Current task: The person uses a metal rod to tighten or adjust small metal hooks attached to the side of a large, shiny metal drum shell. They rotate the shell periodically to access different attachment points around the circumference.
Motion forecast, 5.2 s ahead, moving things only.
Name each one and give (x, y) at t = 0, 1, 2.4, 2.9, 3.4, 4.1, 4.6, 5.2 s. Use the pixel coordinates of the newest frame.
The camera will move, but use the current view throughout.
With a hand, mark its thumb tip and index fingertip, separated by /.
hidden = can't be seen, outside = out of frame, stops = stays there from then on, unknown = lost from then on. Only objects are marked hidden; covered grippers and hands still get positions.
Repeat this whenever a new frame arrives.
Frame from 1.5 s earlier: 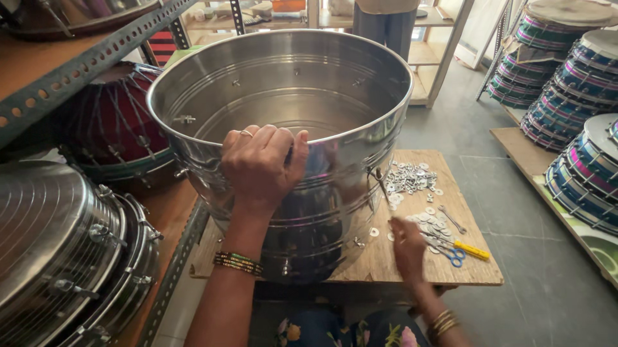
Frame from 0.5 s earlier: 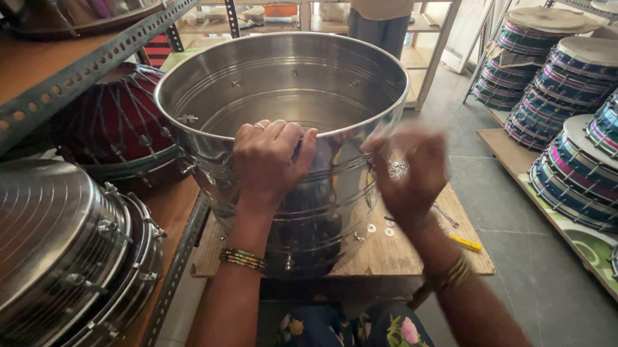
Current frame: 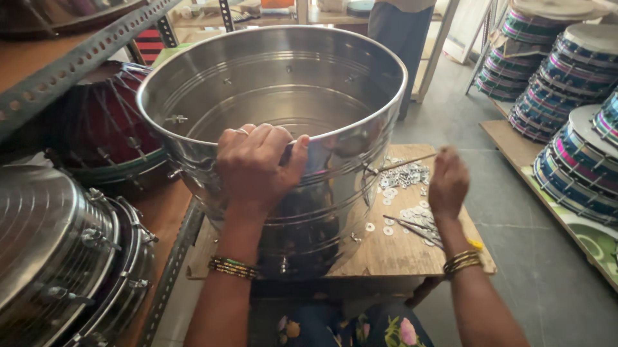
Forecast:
large shiny steel drum shell: (275, 147) (273, 154) (262, 156) (259, 148) (262, 145) (270, 160) (264, 154) (266, 153)
thin metal rod with bent tip: (409, 161) (355, 216) (362, 158) (393, 134) (395, 130) (391, 128) (401, 136) (408, 163)
left hand: (303, 136)/(284, 150) (320, 143)/(283, 150) (317, 147)/(282, 151) (317, 146)/(282, 155) (316, 144)/(283, 150) (320, 144)/(283, 152) (316, 140)/(283, 152) (315, 140)/(282, 152)
right hand: (440, 155)/(442, 152) (326, 273)/(339, 250) (368, 117)/(369, 114) (419, 62)/(417, 59) (429, 58)/(423, 58) (418, 38)/(414, 42) (470, 48)/(457, 52) (502, 139)/(494, 120)

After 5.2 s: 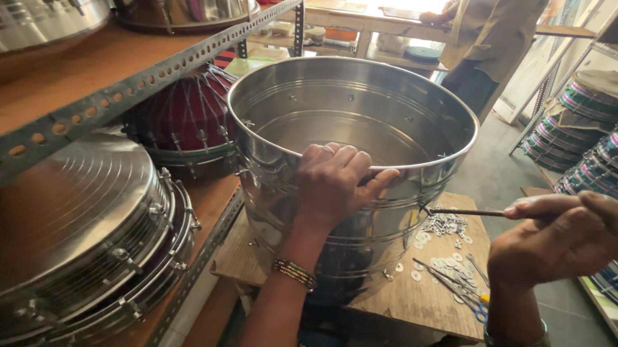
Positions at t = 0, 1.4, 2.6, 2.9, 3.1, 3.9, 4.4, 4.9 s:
large shiny steel drum shell: (346, 173) (360, 174) (349, 164) (338, 161) (336, 160) (325, 164) (327, 163) (341, 163)
thin metal rod with bent tip: (478, 213) (463, 294) (473, 305) (472, 304) (470, 304) (456, 304) stops
left hand: (395, 172)/(361, 176) (400, 172)/(367, 176) (489, 153)/(460, 130) (478, 136)/(460, 127) (468, 129)/(458, 128) (462, 130)/(455, 127) (463, 130)/(457, 130) (470, 137)/(463, 140)
right hand: (589, 211)/(583, 191) (480, 283)/(482, 281) (483, 298)/(488, 295) (485, 297)/(487, 294) (484, 298)/(487, 295) (464, 300)/(468, 296) stops

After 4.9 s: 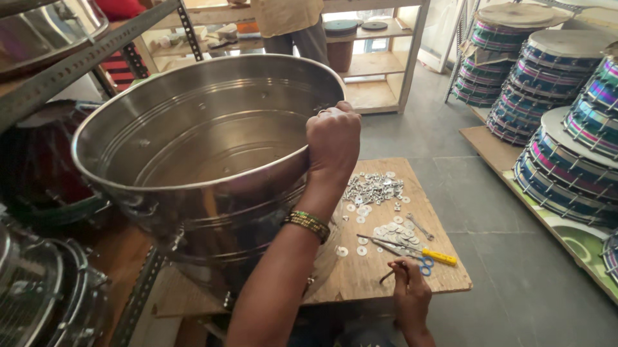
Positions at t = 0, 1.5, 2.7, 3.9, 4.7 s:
large shiny steel drum shell: (220, 173) (203, 199) (210, 190) (209, 193) (206, 196)
thin metal rod with bent tip: (390, 274) (310, 215) (366, 209) (356, 201) (293, 264)
left hand: (343, 110)/(339, 115) (259, 192)/(224, 205) (258, 188)/(225, 201) stops
right hand: (397, 266)/(399, 261) (345, 187)/(366, 171) (403, 182)/(411, 175) (401, 178)/(408, 169) (281, 340)/(279, 328)

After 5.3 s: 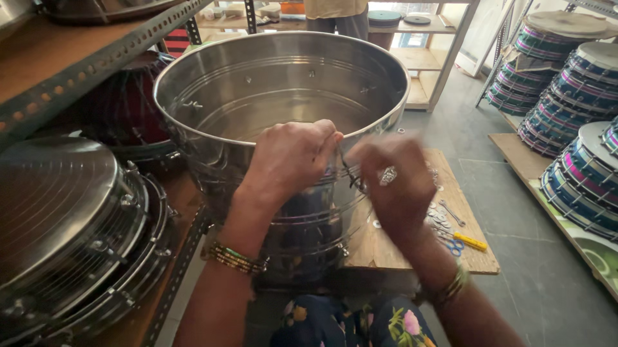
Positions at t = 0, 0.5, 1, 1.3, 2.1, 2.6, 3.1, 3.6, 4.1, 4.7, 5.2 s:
thin metal rod with bent tip: (350, 172) (378, 195) (341, 212) (329, 220) (363, 153) (389, 181) (339, 216) (323, 192) (369, 164) (412, 139) (395, 189)
left hand: (340, 136)/(325, 142) (339, 148)/(325, 139) (331, 158)/(324, 139) (284, 254)/(275, 239) (366, 128)/(361, 96) (351, 243)/(350, 231) (328, 250)/(326, 249) (285, 198)/(262, 180) (331, 144)/(313, 98) (317, 161)/(306, 133) (324, 159)/(312, 132)
right hand: (362, 148)/(365, 150) (402, 199)/(396, 202) (329, 261)/(321, 259) (299, 263)/(290, 264) (344, 139)/(358, 107) (419, 168)/(415, 170) (324, 276)/(324, 269) (314, 212)/(306, 190) (329, 143)/(322, 98) (434, 122)/(460, 101) (411, 197)/(410, 186)

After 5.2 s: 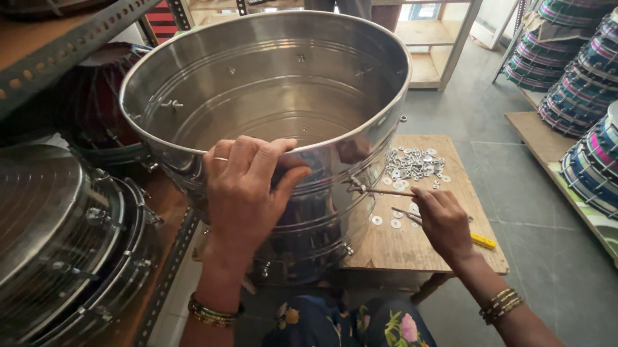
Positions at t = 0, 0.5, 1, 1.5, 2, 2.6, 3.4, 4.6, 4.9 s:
large shiny steel drum shell: (270, 145) (267, 146) (266, 151) (263, 153) (263, 153) (263, 153) (261, 154) (270, 154) (272, 154)
thin metal rod with bent tip: (398, 194) (358, 210) (336, 222) (335, 222) (330, 221) (337, 218) (320, 206) (452, 65) (595, 135)
left hand: (307, 172)/(291, 142) (308, 167)/(291, 137) (309, 174)/(289, 143) (291, 221)/(274, 180) (295, 274)/(297, 261) (256, 261)/(254, 254) (267, 143)/(261, 152) (271, 152)/(255, 162) (323, 146)/(294, 145)
right hand: (415, 203)/(415, 190) (348, 254)/(344, 255) (302, 261)/(293, 267) (296, 276)/(291, 267) (301, 276)/(302, 268) (305, 287)/(285, 273) (263, 261)/(242, 239) outside outside

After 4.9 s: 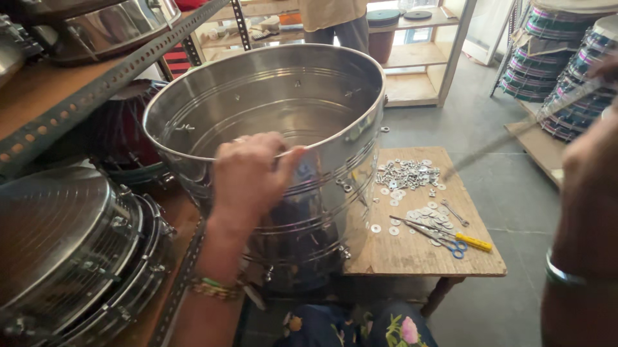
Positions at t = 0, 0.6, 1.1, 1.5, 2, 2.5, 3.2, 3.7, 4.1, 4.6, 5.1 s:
large shiny steel drum shell: (270, 162) (274, 160) (274, 153) (265, 159) (261, 158) (260, 157) (261, 155) (262, 153) (264, 151) (263, 148) (259, 154)
thin metal rod with bent tip: (521, 128) (567, 260) (468, 193) (407, 137) (392, 132) (396, 132) (401, 142) (396, 143) (395, 148) (394, 164) (370, 192)
left hand: (306, 150)/(285, 151) (406, 95)/(382, 103) (351, 128)/(327, 141) (347, 131)/(327, 146) (346, 133)/(325, 149) (344, 133)/(323, 148) (346, 133)/(325, 147) (347, 131)/(327, 141) (351, 134)/(329, 144) (351, 141)/(330, 143) (349, 141)/(327, 138)
right hand: (580, 51)/(580, 38) (615, 232)/outside (549, 165)/(557, 164) (458, 98)/(467, 95) (423, 93)/(428, 91) (439, 89)/(446, 84) (432, 95)/(431, 96) (423, 117)/(421, 107) (405, 143)/(420, 121) (404, 152)/(422, 150) (373, 209)/(369, 221)

